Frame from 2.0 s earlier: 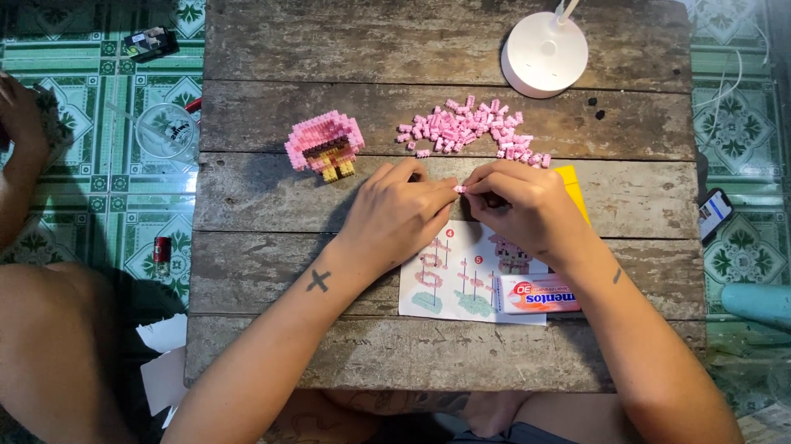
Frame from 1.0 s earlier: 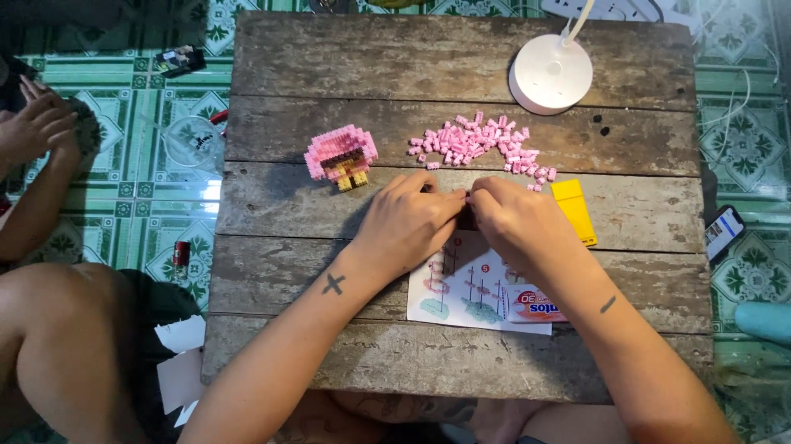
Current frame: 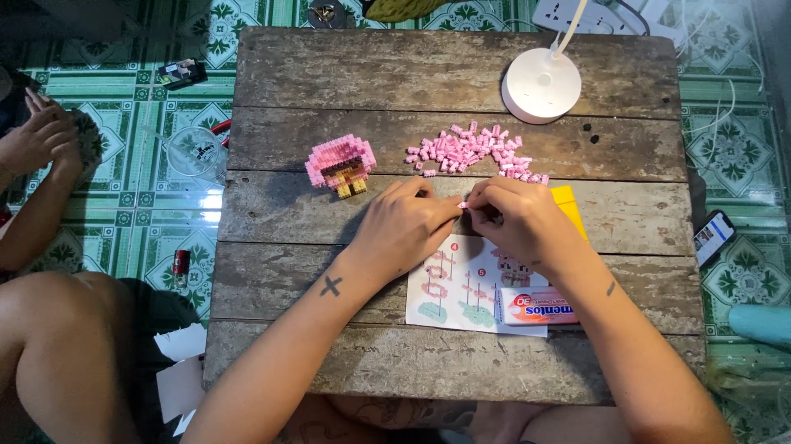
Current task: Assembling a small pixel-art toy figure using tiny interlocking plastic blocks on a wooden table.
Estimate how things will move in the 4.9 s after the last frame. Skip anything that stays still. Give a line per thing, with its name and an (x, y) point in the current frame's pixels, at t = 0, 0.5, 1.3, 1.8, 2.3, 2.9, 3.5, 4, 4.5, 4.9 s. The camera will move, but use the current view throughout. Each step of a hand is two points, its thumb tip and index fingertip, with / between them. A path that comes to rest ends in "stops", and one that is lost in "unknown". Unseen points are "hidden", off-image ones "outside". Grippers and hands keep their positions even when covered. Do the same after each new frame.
small pink block assembly: (463, 205) (462, 204) (457, 205) hidden hidden (450, 211) (449, 208) (448, 209) hidden hidden
tiny pink brick: (429, 173) (429, 173) (429, 173) hidden hidden (447, 211) hidden hidden hidden hidden
left hand: (445, 219)/(459, 204) (444, 219)/(457, 206) (447, 209)/(453, 202) (420, 196)/(436, 189) (447, 214)/(446, 213) (442, 214)/(447, 206) (442, 212)/(450, 199) (430, 193)/(443, 180) (398, 189)/(410, 169) (406, 179)/(409, 173)
right hand: (477, 218)/(477, 209) (475, 216)/(475, 206) (475, 215)/(471, 206) (476, 225)/(471, 216) (473, 229)/(470, 218) (463, 226)/(460, 215) (463, 220)/(459, 212) (461, 219)/(457, 213) (468, 219)/(462, 207) (470, 224)/(460, 208)

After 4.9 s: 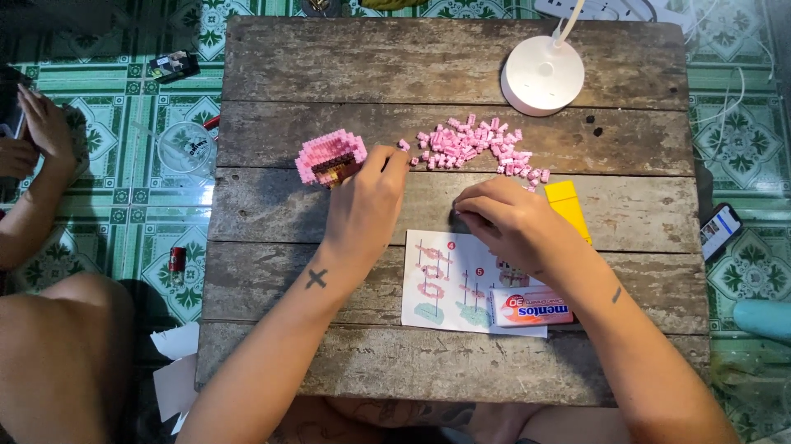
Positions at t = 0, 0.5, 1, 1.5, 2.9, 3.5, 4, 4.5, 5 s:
small pink block assembly: hidden hidden (449, 202) (449, 203) (444, 210) (429, 198) stops
left hand: (401, 173)/(404, 167) (418, 181)/(419, 182) (442, 202)/(442, 199) (440, 202)/(443, 200) (437, 209)/(442, 204) (416, 165)/(424, 150) (434, 177)/(434, 169) (451, 191)/(457, 177) (450, 192)/(453, 176)
right hand: (467, 219)/(456, 203) (467, 219)/(459, 210) (465, 217)/(459, 206) (465, 212)/(461, 207) (461, 223)/(455, 211) (474, 169)/(466, 162) (454, 191)/(451, 183) (471, 189)/(466, 171) (465, 199)/(459, 179)

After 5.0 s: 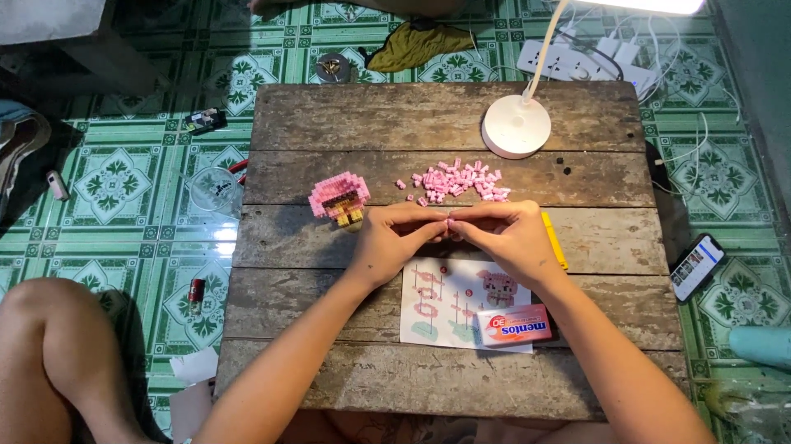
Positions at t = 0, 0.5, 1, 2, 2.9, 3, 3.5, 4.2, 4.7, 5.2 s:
small pink block assembly: (423, 228) (423, 228) (423, 228) (439, 222) (448, 220) stops
left hand: (440, 223)/(442, 209) (442, 224)/(442, 210) (405, 194)/(425, 188) (435, 232)/(437, 215) (442, 228)/(448, 214) stops
right hand: (454, 229)/(449, 213) (454, 227)/(450, 211) (469, 209)/(468, 197) (468, 217)/(467, 206) (456, 224)/(456, 212) stops

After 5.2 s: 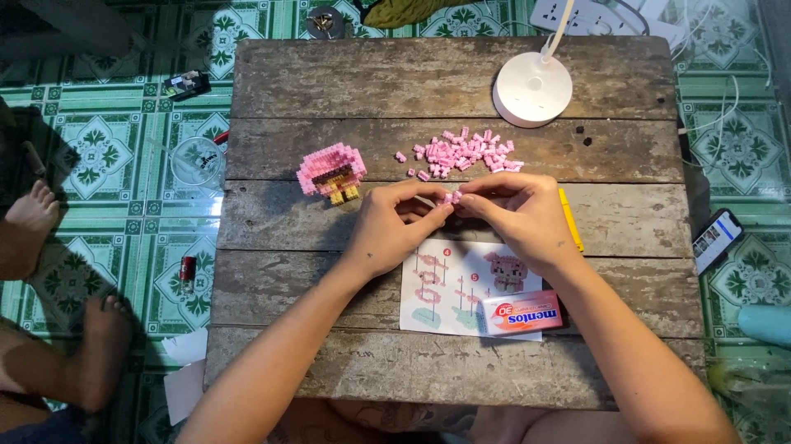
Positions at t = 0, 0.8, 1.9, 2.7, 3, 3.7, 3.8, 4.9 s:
small pink block assembly: (451, 197) (449, 201) (411, 285) (409, 287) (408, 288) (415, 283) (413, 293) (425, 292)
left hand: (446, 206)/(449, 194) (450, 208)/(451, 194) (413, 296)/(411, 271) (416, 306)/(410, 273) (416, 306)/(410, 273) (419, 309)/(410, 278) (421, 312)/(411, 275) (432, 308)/(417, 292)
right hand: (462, 200)/(463, 184) (460, 206)/(461, 188) (441, 218)/(452, 222) (428, 278)/(428, 272) (429, 277)/(426, 271) (432, 220)/(442, 224) (432, 202)/(439, 191) (452, 275)/(449, 267)

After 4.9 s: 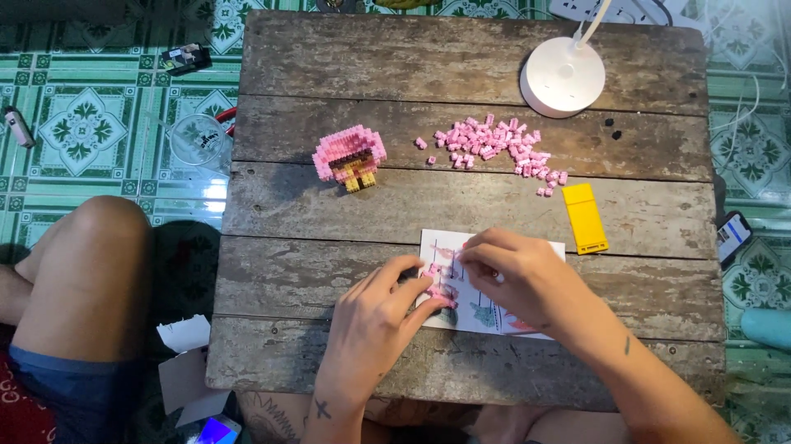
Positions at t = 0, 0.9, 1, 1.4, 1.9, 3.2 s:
tiny pink brick: (420, 143) (420, 143) (420, 143) (419, 144) hidden (442, 264)
left hand: (446, 303)/(430, 286) (433, 296)/(433, 282) (428, 293)/(433, 283) (442, 301)/(432, 294) (435, 306)/(418, 302) (436, 294)/(432, 278)
right hand: (466, 269)/(464, 261) (448, 276)/(454, 277) (448, 275)/(454, 274) (427, 159)/(425, 148) (445, 224)/(454, 216) (457, 273)/(451, 264)

